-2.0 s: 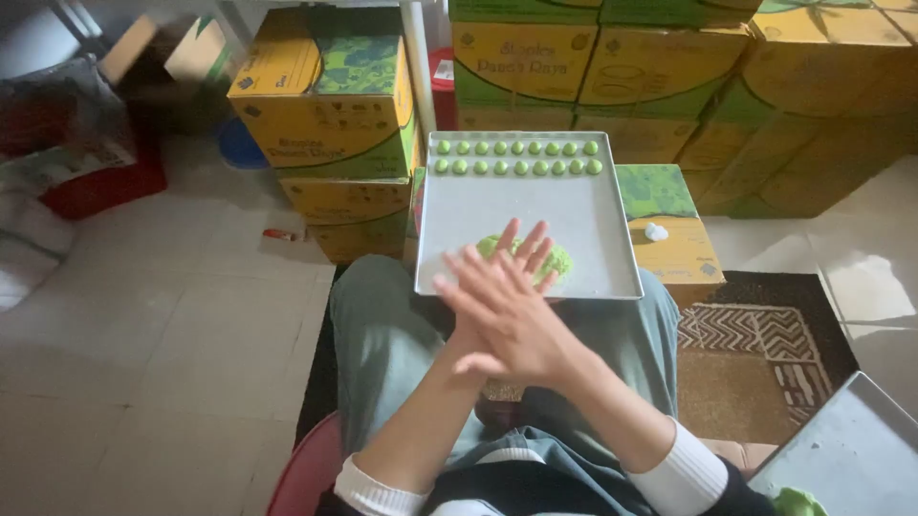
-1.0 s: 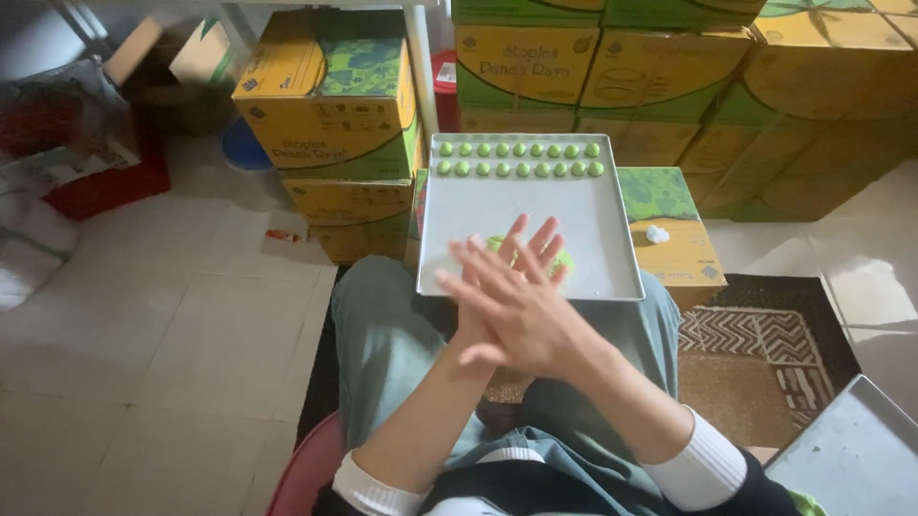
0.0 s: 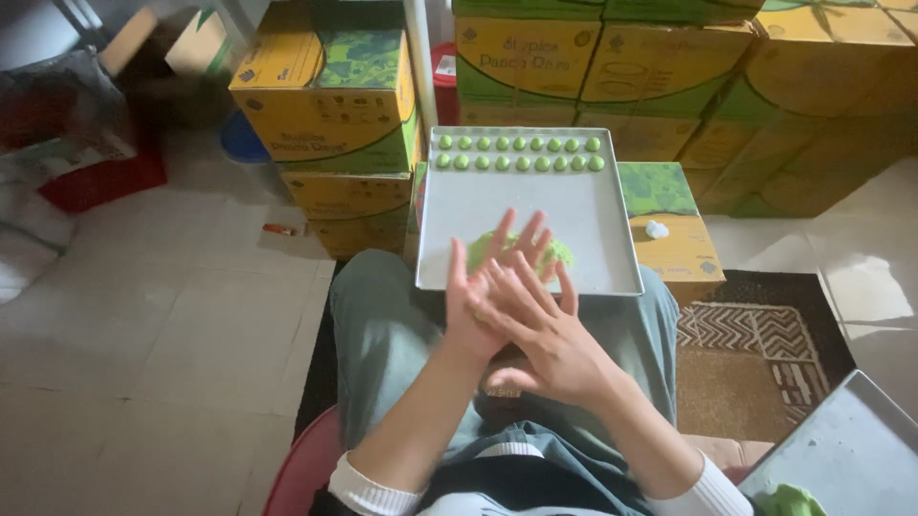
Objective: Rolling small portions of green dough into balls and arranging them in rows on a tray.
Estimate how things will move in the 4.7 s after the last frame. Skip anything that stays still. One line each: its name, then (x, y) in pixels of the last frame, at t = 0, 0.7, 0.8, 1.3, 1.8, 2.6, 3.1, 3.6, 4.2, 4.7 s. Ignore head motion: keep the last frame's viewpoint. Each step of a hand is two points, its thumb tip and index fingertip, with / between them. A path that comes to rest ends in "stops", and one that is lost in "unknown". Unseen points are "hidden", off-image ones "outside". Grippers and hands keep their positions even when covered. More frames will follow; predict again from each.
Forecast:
right hand: (481, 392)/(466, 297) (477, 401)/(459, 316) (487, 378)/(475, 295) (511, 370)/(509, 274) (497, 399)/(478, 317) (489, 404)/(469, 318) (497, 387)/(484, 290) (500, 376)/(496, 276) (495, 385)/(484, 286) (481, 329)/(477, 293)

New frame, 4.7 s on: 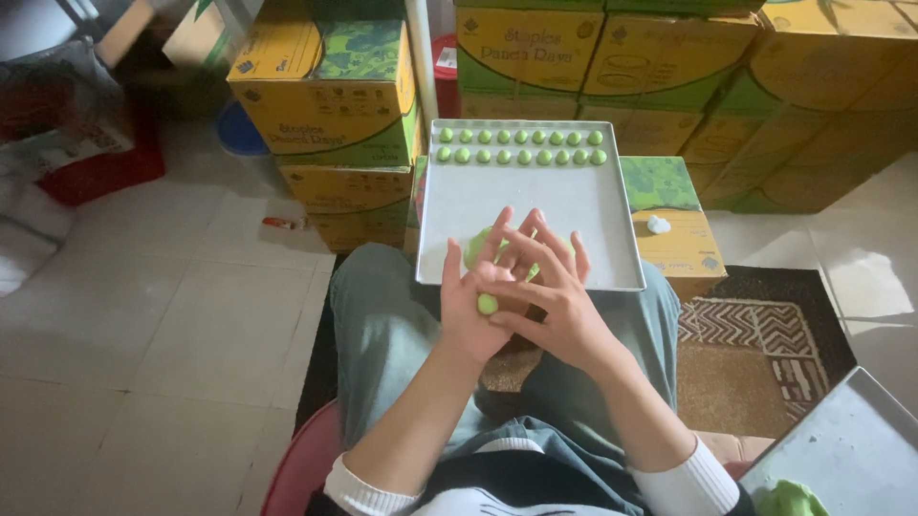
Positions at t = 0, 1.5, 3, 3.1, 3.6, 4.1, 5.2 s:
small green dough ball: (488, 304) (443, 171) (425, 91) stops
left hand: (445, 239)/(506, 209) (327, 238)/(356, 203) (402, 207)/(426, 186) (405, 208)/(428, 189) (409, 198)/(434, 181) (439, 235)/(466, 216) (452, 207)/(479, 189)
right hand: (482, 324)/(478, 287) (450, 183)/(448, 167) (538, 227)/(532, 222) (538, 223)/(534, 219) (506, 239)/(497, 232) (560, 274)/(535, 257) (547, 222)/(549, 203)

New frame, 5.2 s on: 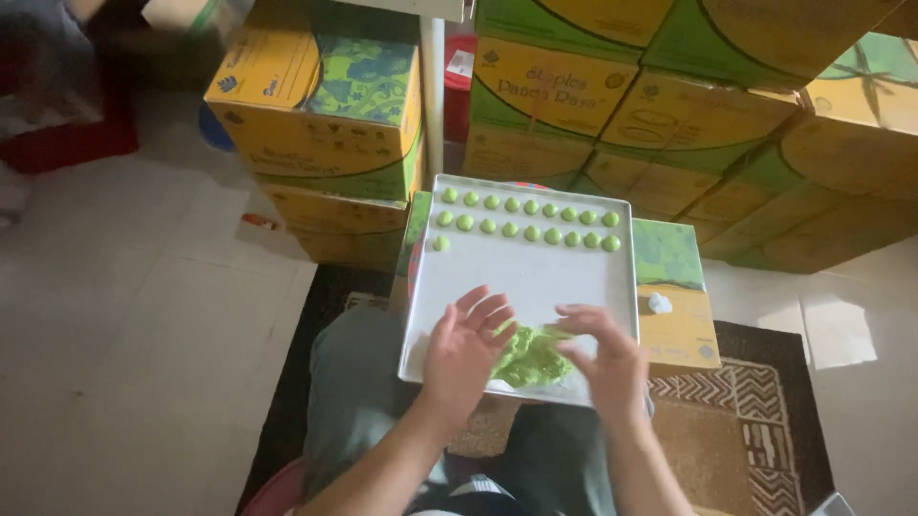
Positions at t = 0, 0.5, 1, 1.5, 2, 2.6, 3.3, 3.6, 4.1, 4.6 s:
small green dough ball: (556, 333) (493, 322) (498, 336) hidden hidden hidden hidden hidden (493, 333) (491, 332)
left hand: (451, 305)/(485, 292) (467, 266)/(506, 251) (477, 286)/(513, 269) (485, 328)/(505, 256) (481, 358)/(489, 269) (466, 362)/(469, 273) (469, 284)/(540, 272) (461, 358)/(465, 269) (453, 248)/(526, 227) (460, 253)/(525, 235)
right hand: (554, 345)/(560, 327) (542, 323)/(533, 280) (535, 345)/(514, 286) (459, 414)/(454, 312) (450, 427)/(443, 326) (458, 416)/(450, 317) (458, 372)/(460, 278) (429, 404)/(416, 306) (528, 380)/(499, 328) (503, 406)/(497, 329)

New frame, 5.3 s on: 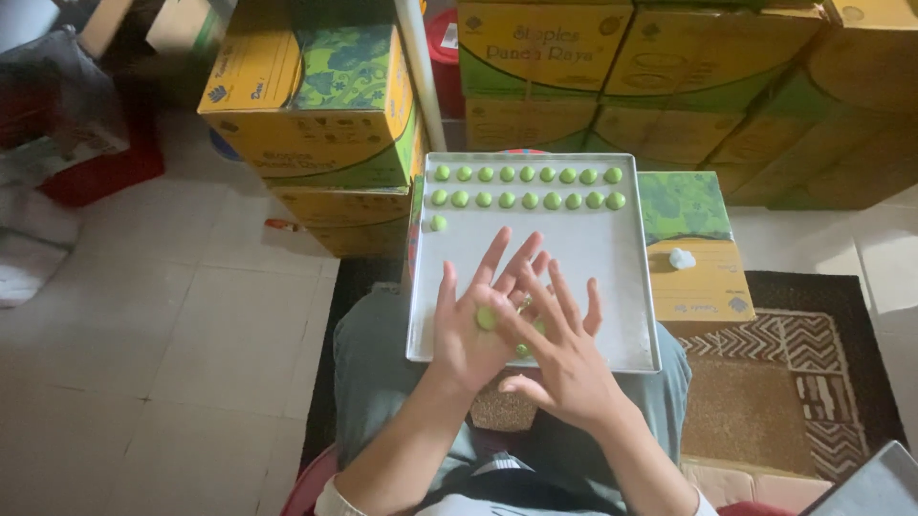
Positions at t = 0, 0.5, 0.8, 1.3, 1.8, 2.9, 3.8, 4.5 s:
small green dough ball: (486, 317) (473, 342) (473, 320) (465, 341) (474, 356) (474, 355) (473, 337) (472, 352)
left hand: (448, 261)/(510, 230) (431, 260)/(495, 227) (424, 262)/(496, 229) (442, 267)/(510, 240) (436, 269)/(497, 244) (433, 270)/(492, 240) (422, 271)/(483, 234) (447, 277)/(498, 241)
right hand: (499, 390)/(489, 299) (490, 427)/(472, 338) (505, 396)/(510, 298) (479, 423)/(463, 333) (496, 435)/(475, 347) (491, 452)/(459, 372) (504, 412)/(491, 316) (495, 429)/(469, 339)

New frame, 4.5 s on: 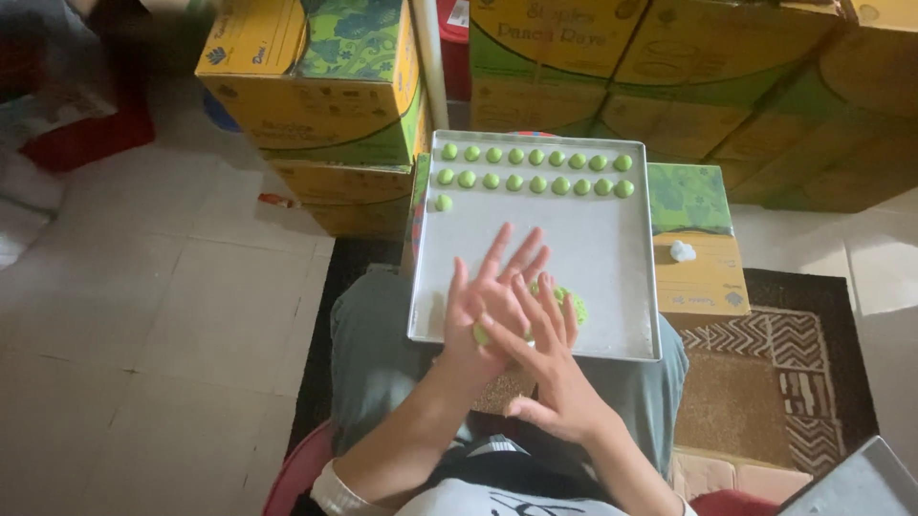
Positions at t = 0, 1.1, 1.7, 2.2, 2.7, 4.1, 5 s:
small green dough ball: (482, 334) (484, 343) (479, 333) (471, 202) (462, 203) stops
left hand: (458, 258)/(511, 223) (457, 258)/(518, 230) (442, 248)/(501, 224) (360, 263)/(394, 226) (354, 267)/(387, 233) (431, 273)/(456, 253) (472, 285)/(501, 268)
right hand: (504, 411)/(480, 320) (501, 412)/(473, 333) (480, 352)/(475, 321) (472, 209)/(474, 195) (475, 215)/(477, 194) (583, 326)/(572, 290) (586, 314)/(578, 301)

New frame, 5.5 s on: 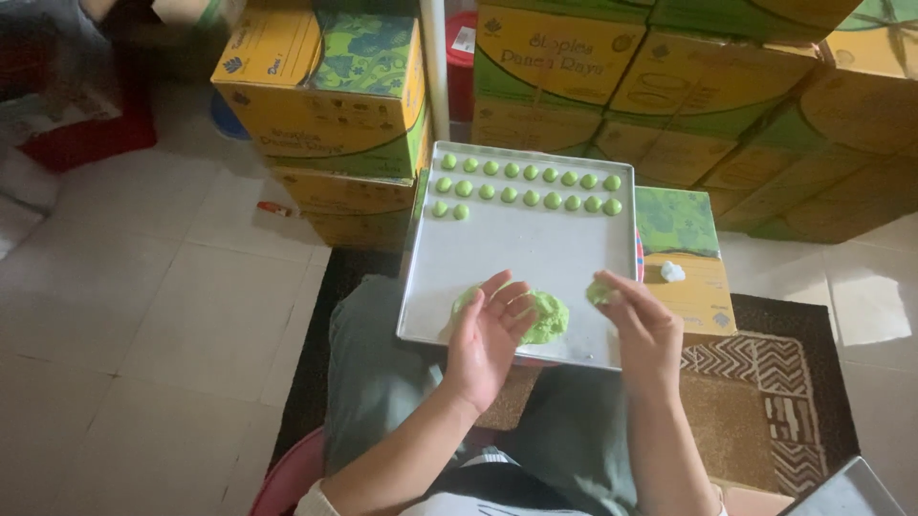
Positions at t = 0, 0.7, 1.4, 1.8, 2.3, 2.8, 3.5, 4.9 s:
small green dough ball: (598, 292) (508, 311) hidden hidden hidden hidden (509, 310) (492, 343)
left hand: (476, 287)/(507, 273) (493, 253)/(520, 232) (497, 276)/(536, 239) (487, 309)/(497, 226) (492, 257)/(542, 230) (488, 245)/(546, 217) (480, 240)/(550, 221) (462, 260)/(533, 239)
right hand: (604, 295)/(600, 275) (546, 299)/(539, 259) (461, 390)/(454, 279) (466, 364)/(466, 267) (444, 399)/(439, 300) (483, 334)/(491, 239) (510, 382)/(496, 314) (494, 407)/(481, 322)

